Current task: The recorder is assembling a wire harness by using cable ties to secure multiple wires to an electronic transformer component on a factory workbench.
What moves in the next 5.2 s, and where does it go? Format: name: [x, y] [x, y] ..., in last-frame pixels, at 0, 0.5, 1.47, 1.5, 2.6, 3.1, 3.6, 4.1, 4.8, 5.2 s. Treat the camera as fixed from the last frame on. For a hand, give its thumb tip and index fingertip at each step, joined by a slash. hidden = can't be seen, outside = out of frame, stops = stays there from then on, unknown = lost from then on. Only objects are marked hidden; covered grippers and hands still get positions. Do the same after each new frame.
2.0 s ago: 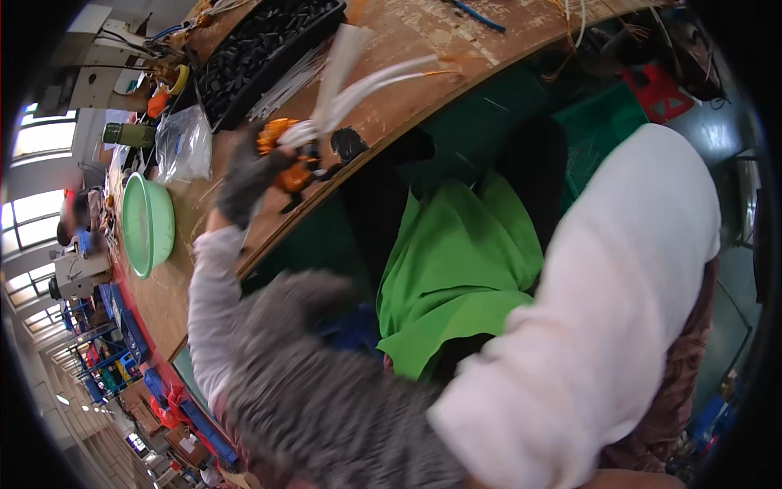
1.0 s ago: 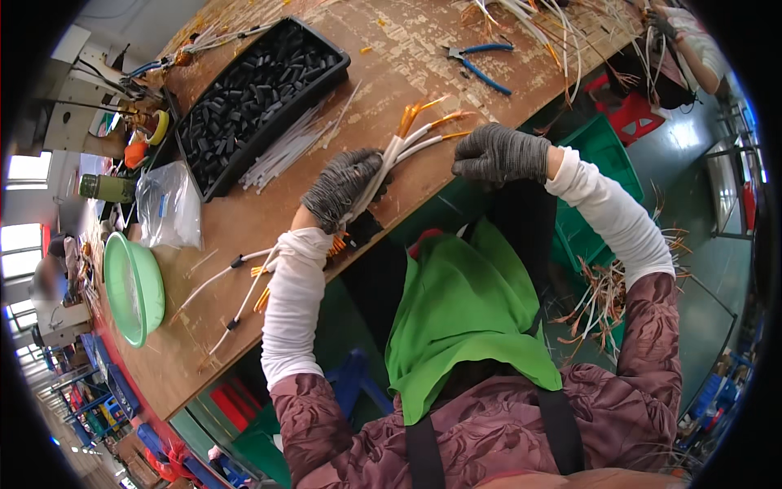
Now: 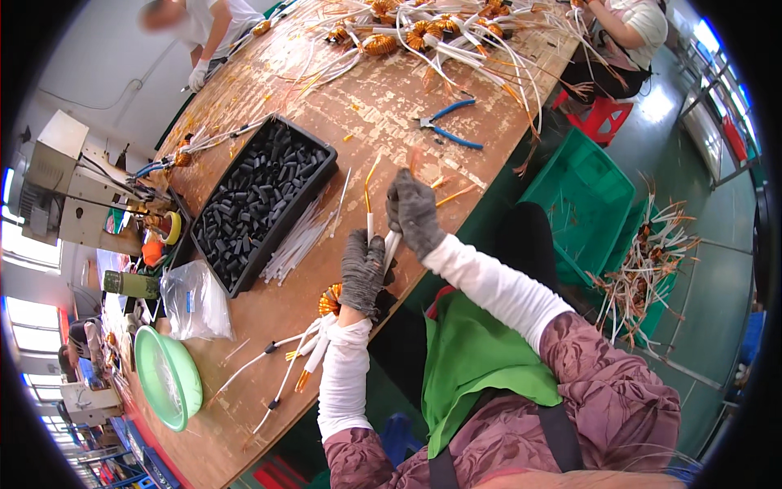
copper toroidal transformer with white leads: [334, 302] [329, 306] [327, 310] [326, 310] [344, 315] [353, 315] [351, 313] [348, 315] [333, 315] [333, 313]
left hand: [380, 237]/[379, 238] [373, 241]/[374, 243] [377, 246]/[378, 248] [377, 247]/[378, 248] [407, 245]/[398, 248] [410, 249]/[403, 246] [408, 245]/[401, 243] [405, 246]/[398, 247] [398, 249]/[388, 250] [379, 245]/[378, 247]
right hand: [403, 167]/[395, 191] [535, 58]/[531, 69] [502, 79]/[502, 70] [497, 99]/[498, 90] [291, 165]/[276, 156] [285, 173]/[277, 161] [270, 155]/[274, 150] [256, 154]/[257, 169] [262, 147]/[268, 152] [339, 37]/[343, 48]

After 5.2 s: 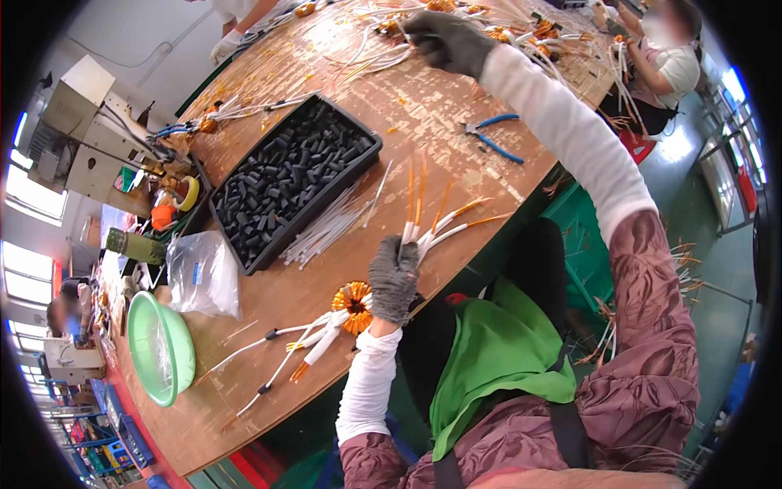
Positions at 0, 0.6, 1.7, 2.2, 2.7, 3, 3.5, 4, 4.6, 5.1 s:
short black sleeve: hidden [455, 124] [452, 154] [447, 176] [428, 250] [411, 272] stops
short black sleeve: hidden hidden hidden hidden hidden hidden [455, 140] [429, 134] [432, 118] [438, 127]
left hand: [412, 243]/[409, 245] [408, 248]/[407, 251] [406, 249]/[406, 251] [405, 246]/[404, 248] [403, 246]/[402, 248] [394, 246]/[396, 247] [393, 245]/[399, 251] [398, 245]/[400, 250] stops
right hand: [407, 28]/[408, 40] [463, 116]/[453, 118] [458, 118]/[442, 133] [463, 170]/[445, 169] [429, 247]/[424, 240] [414, 276]/[408, 264] [469, 141]/[458, 152] [449, 124]/[437, 121] [446, 111]/[432, 120] [437, 106]/[442, 127]

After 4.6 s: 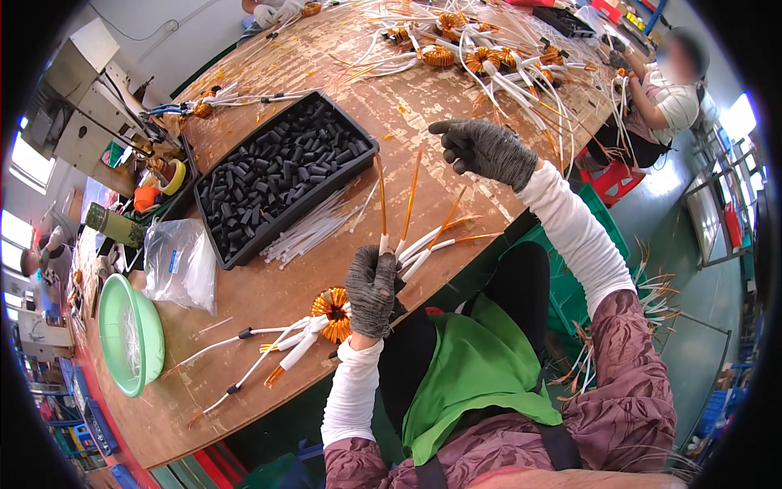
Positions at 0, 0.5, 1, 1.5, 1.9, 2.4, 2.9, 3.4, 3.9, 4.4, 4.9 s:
short black sleeve: [436, 128] [442, 138] [431, 142] [427, 147] [425, 159] [407, 241] [387, 275] hidden hidden hidden hidden
short black sleeve: hidden hidden hidden hidden hidden hidden hidden hidden [412, 151] [404, 138] [394, 143]
left hand: [392, 253]/[393, 257] [392, 254]/[394, 256] [393, 255]/[396, 256] [394, 255]/[397, 256] [396, 258]/[398, 258] [391, 256]/[394, 256] [370, 249]/[376, 248] [387, 254]/[390, 253] [388, 252]/[390, 251] [392, 254]/[394, 250] [395, 254]/[395, 249]
right hand: [452, 123]/[435, 131] [444, 117]/[446, 139] [427, 119]/[436, 143] [417, 128]/[432, 146] [419, 140]/[428, 154] [409, 231]/[414, 236] [387, 279]/[391, 277] [393, 285]/[400, 282] [432, 135]/[420, 144] [408, 108]/[409, 131] [382, 132]/[397, 143]

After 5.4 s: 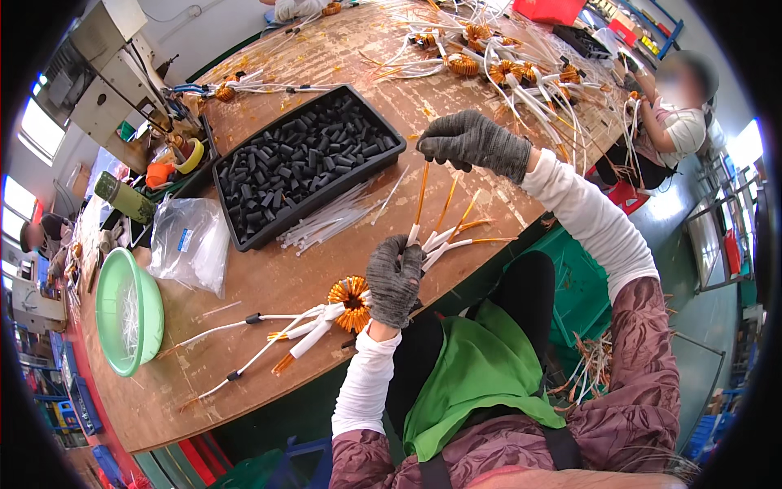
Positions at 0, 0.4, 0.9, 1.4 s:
short black sleeve: [430, 155] [434, 168] [406, 248] [400, 264]
left hand: [415, 248]/[415, 246] [413, 249]/[413, 244] [407, 253]/[398, 231] [361, 253]/[360, 239]
right hand: [426, 146]/[429, 154] [428, 161]/[437, 169] [407, 243]/[417, 244] [394, 250]/[413, 262]

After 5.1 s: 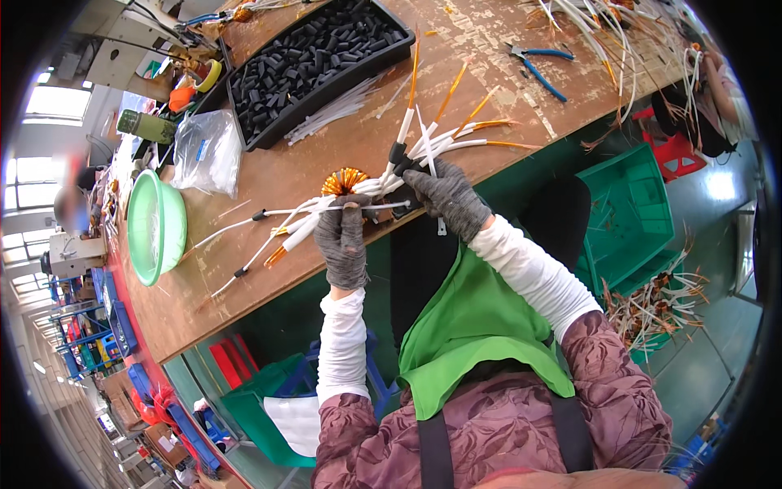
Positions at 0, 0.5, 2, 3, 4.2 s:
bunch of white cable ties: [431, 165] [446, 161] [451, 156] [440, 179] [461, 186]
white cable tie: [367, 207] [357, 202] hidden [395, 180] [411, 212]
left hand: [357, 203]/[367, 197] [351, 200]/[362, 196] [414, 164]/[407, 157] [393, 179]/[395, 168] [390, 200]/[378, 169]
right hand: [410, 172]/[411, 177] [421, 175]/[421, 176] [444, 172]/[432, 162] [428, 192]/[425, 201] [442, 209]/[440, 214]

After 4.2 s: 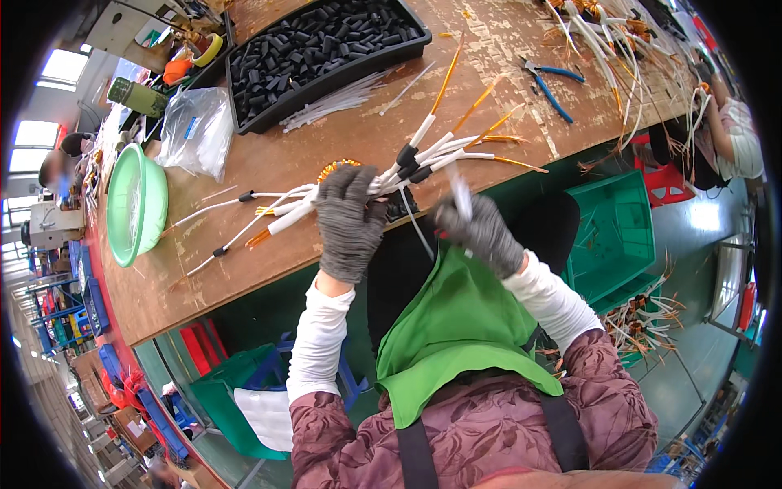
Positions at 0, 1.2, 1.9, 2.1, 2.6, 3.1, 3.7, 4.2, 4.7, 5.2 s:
copper toroidal transformer with white leads: [338, 177] [339, 190] [339, 190] [378, 183] [331, 184] [334, 188] [337, 188] stops
short black sleeve: [420, 175] [406, 180] hidden hidden hidden hidden hidden hidden hidden [406, 202]
bunch of white cable ties: [461, 196] [457, 192] [455, 165] [452, 167] [442, 170] [450, 175] [452, 177] [448, 195] [442, 165] [466, 177]
white cable tie: [415, 222] [429, 248] [429, 248] [421, 230] [408, 232] [414, 258] [414, 259] [414, 259] [406, 230] [377, 235]
white cable tie: hidden [425, 208] [378, 141] [388, 143] [382, 171] [413, 189] [414, 181] [421, 188] [432, 216] [407, 246]
left hand: [384, 202]/[376, 169] [422, 204]/[415, 204] [382, 141]/[376, 139] [388, 137]/[380, 139] [388, 176]/[395, 168] [404, 180]/[408, 171] [416, 192]/[418, 183] [421, 208]/[430, 198] [361, 199]/[340, 158] [357, 193]/[341, 158]
right hand: [438, 218]/[435, 221] [449, 211]/[437, 217] [446, 177]/[436, 176] [438, 175]/[431, 191] [421, 190]/[422, 192] [434, 191]/[431, 200] [436, 192]/[432, 201] [427, 228]/[427, 230] [448, 175]/[448, 164] [449, 197]/[450, 187]

